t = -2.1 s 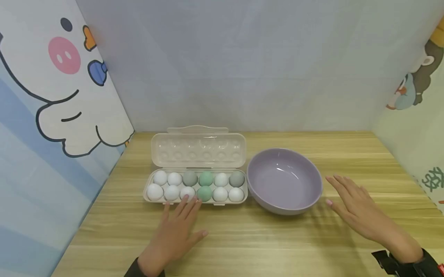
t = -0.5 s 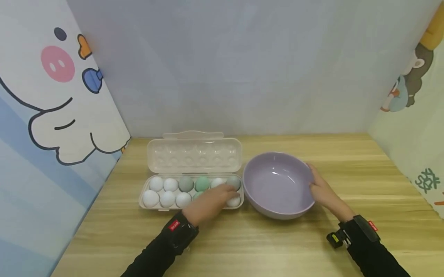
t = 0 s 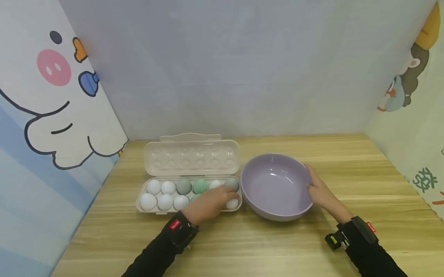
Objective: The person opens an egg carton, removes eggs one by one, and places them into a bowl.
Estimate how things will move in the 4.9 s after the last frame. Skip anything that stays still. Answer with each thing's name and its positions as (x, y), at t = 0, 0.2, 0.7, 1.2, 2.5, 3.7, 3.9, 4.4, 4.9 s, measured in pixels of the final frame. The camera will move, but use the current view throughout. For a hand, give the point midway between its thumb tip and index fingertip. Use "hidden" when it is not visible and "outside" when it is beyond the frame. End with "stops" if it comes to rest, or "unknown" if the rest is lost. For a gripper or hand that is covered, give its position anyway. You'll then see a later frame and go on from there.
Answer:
white egg: (232, 202) (232, 200) (238, 191) (258, 186) (282, 192) (290, 196) stops
left hand: (229, 196) (229, 193) (236, 188) (256, 184) (271, 190) (233, 173) (230, 178) (229, 183) (230, 184)

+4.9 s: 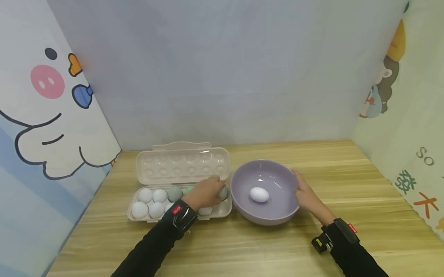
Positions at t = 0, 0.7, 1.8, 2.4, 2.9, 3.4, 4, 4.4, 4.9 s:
grey-green egg: (223, 193) (222, 179) (255, 195) (260, 203) (261, 204) (259, 204) (261, 195) stops
left hand: (221, 190) (221, 177) (249, 193) (253, 201) (257, 201) (255, 199) (221, 181) (208, 190) (207, 191)

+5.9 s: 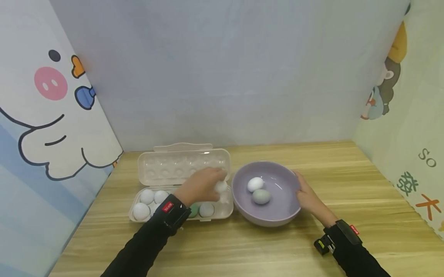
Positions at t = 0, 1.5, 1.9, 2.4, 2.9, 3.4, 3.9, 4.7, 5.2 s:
white egg: (220, 186) (251, 199) (251, 201) (249, 199) (249, 195) stops
white egg: (207, 210) (207, 210) (207, 210) (207, 210) (207, 210) (208, 210) (209, 209) (219, 192) (238, 184)
left hand: (217, 186) (247, 196) (248, 198) (246, 189) (215, 201) (210, 207) (209, 206) (220, 189) (237, 183)

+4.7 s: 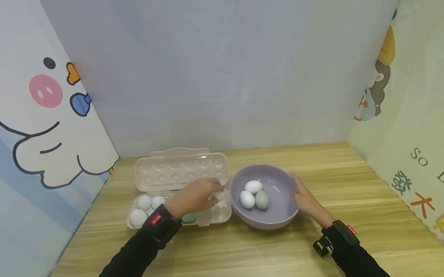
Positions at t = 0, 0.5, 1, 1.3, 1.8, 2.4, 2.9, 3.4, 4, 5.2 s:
white egg: (216, 195) (235, 187) (254, 198) (258, 203) (259, 209) stops
mint green egg: (190, 198) (190, 198) (190, 198) (190, 198) (190, 198) (190, 198) (190, 198) (192, 200) (190, 200) (253, 176)
left hand: (218, 193) (235, 186) (251, 196) (253, 201) (256, 205) (255, 205) (236, 194) (192, 196) (189, 195) (249, 176)

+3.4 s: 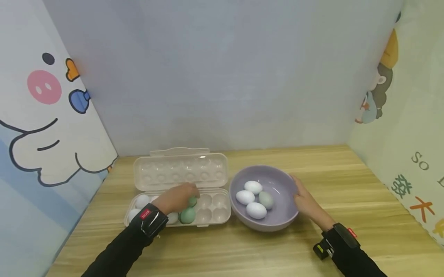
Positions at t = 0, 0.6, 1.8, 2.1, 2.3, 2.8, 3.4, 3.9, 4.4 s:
mint green egg: (191, 201) (190, 200) (253, 177) (266, 178) (270, 178) (274, 185) (272, 189) stops
left hand: (191, 196) (188, 195) (249, 176) (259, 176) (264, 176) (269, 179) (266, 184) (267, 179) (233, 166)

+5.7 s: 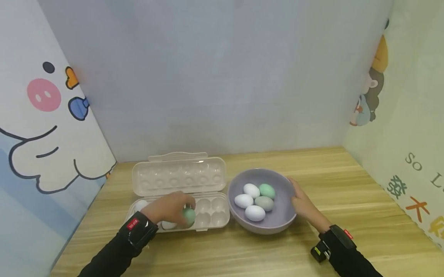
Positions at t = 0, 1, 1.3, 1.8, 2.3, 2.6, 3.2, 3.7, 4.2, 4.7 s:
mint green egg: (187, 216) (242, 194) (264, 202) (274, 212) (270, 215) stops
left hand: (189, 212) (237, 193) (256, 200) (267, 207) (265, 207) (262, 208) (221, 186) (174, 196) (173, 201) (178, 194)

